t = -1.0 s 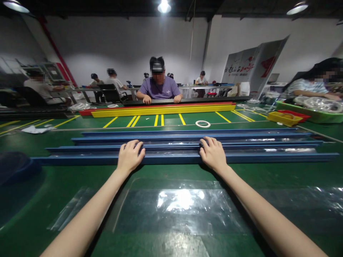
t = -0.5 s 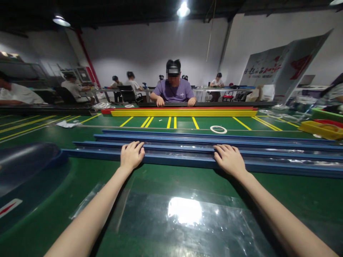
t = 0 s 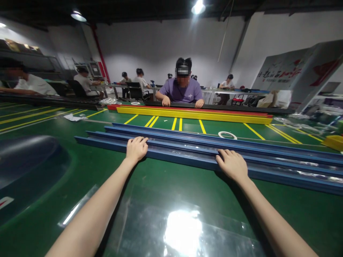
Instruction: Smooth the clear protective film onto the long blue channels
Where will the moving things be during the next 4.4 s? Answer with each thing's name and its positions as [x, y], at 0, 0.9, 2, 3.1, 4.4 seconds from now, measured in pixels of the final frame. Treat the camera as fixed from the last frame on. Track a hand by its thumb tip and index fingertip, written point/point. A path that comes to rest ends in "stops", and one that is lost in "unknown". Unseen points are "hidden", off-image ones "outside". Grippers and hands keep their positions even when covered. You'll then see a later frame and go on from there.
long blue channel: [183, 156] [184, 150] [196, 154] stops
long blue channel: [192, 144] [192, 144] [194, 138] [197, 131] [212, 173]
left hand: [145, 143]/[148, 140] [147, 141]/[150, 137] [192, 135]/[185, 131] [190, 137]/[187, 122] [215, 186]/[199, 160]
right hand: [218, 155]/[218, 152] [215, 151]/[215, 148] [200, 137]/[203, 134] [207, 136]/[212, 125] [228, 187]/[238, 174]

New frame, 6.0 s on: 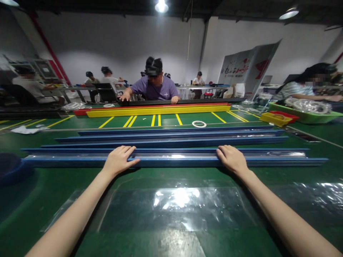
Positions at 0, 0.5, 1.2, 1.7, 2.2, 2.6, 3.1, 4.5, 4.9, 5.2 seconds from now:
long blue channel: [176, 158] [165, 160] [153, 159] [139, 160] [123, 161] [120, 160] [120, 162] [109, 164] [95, 165] [89, 163]
left hand: [138, 158]/[135, 150] [174, 155]/[173, 152] [165, 152]/[165, 151] [148, 152]/[150, 150] [149, 153]/[152, 149] [153, 158]/[154, 151] [154, 158]/[155, 151] [173, 165]/[171, 154] [170, 161]/[168, 153] [168, 161]/[166, 153]
right hand: [218, 150]/[218, 151] [192, 152]/[195, 156] [202, 154]/[202, 154] [214, 154]/[215, 155] [217, 153]/[214, 153] [217, 153]/[214, 151] [215, 153]/[214, 151] [218, 153]/[219, 159] [196, 157]/[199, 161] [199, 156]/[201, 158]

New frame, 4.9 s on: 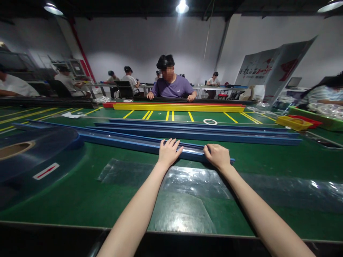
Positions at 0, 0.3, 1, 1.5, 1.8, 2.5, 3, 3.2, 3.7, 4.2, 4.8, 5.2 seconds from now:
clear protective film strip: [212, 184] [212, 184] [212, 184] [212, 184] [212, 184] [214, 183] [214, 179] [214, 175] [214, 170] [211, 163] [205, 154] [201, 151]
left hand: [183, 147]/[181, 142] [182, 147]/[180, 142] [182, 148]/[180, 142] [180, 146]/[179, 141] [179, 145]/[177, 144] [185, 179]/[183, 168] [185, 172]/[182, 170] [185, 167]/[182, 165] [183, 162]/[184, 164] [186, 154]/[184, 155] [180, 149]/[192, 140] [188, 152]/[187, 144]
right hand: [206, 147]/[208, 151] [209, 146]/[211, 150] [221, 146]/[221, 151] [220, 149]/[220, 154] [216, 146]/[217, 151] [201, 175]/[203, 170] [201, 172]/[203, 172] [202, 168]/[202, 168] [205, 163]/[202, 165] [205, 156]/[203, 158] [201, 155]/[200, 141] [199, 154]/[196, 146]

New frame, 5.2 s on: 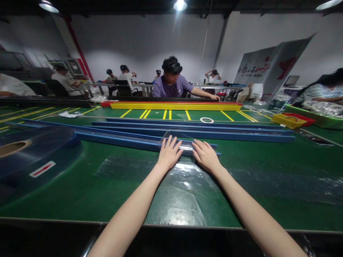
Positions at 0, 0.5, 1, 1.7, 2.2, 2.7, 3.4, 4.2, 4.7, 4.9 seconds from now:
clear protective film strip: [196, 148] [193, 149] [188, 149] stops
left hand: [182, 150]/[182, 142] [182, 150]/[181, 142] [174, 144]/[172, 141] [186, 152]/[185, 145] [186, 151]/[184, 147] [191, 156]/[190, 147] [190, 155]/[188, 146] stops
right hand: [193, 151]/[191, 144] [194, 151]/[193, 143] [197, 150]/[200, 144] [200, 149]/[203, 144] [196, 150]/[198, 144] [193, 153]/[196, 144] [199, 150]/[202, 143] [194, 153]/[194, 143] [195, 152]/[197, 144] [196, 151]/[197, 144]

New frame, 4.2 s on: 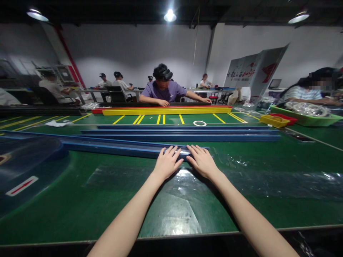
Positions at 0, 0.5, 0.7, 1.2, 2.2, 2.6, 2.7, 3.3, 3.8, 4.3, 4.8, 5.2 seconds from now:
right hand: [187, 157]/[188, 147] [189, 156]/[191, 148] [189, 155]/[190, 147] [187, 156]/[188, 147] [196, 150]/[198, 149] [191, 153]/[193, 147] [192, 152]/[195, 146] [191, 155]/[192, 147] [190, 155]/[192, 148] [193, 153]/[196, 150] [192, 153]/[195, 148] [190, 155]/[192, 151]

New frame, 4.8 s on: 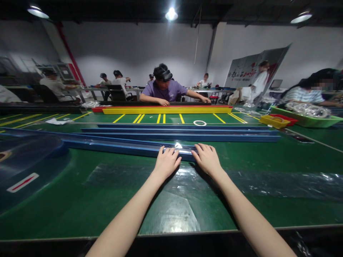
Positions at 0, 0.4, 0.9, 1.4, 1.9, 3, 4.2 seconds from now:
right hand: [192, 152]/[194, 147] [190, 154]/[192, 151] [194, 151]/[196, 149] [199, 149]/[197, 149] [215, 151]/[212, 150] [207, 157]/[205, 155] [206, 157]/[206, 158]

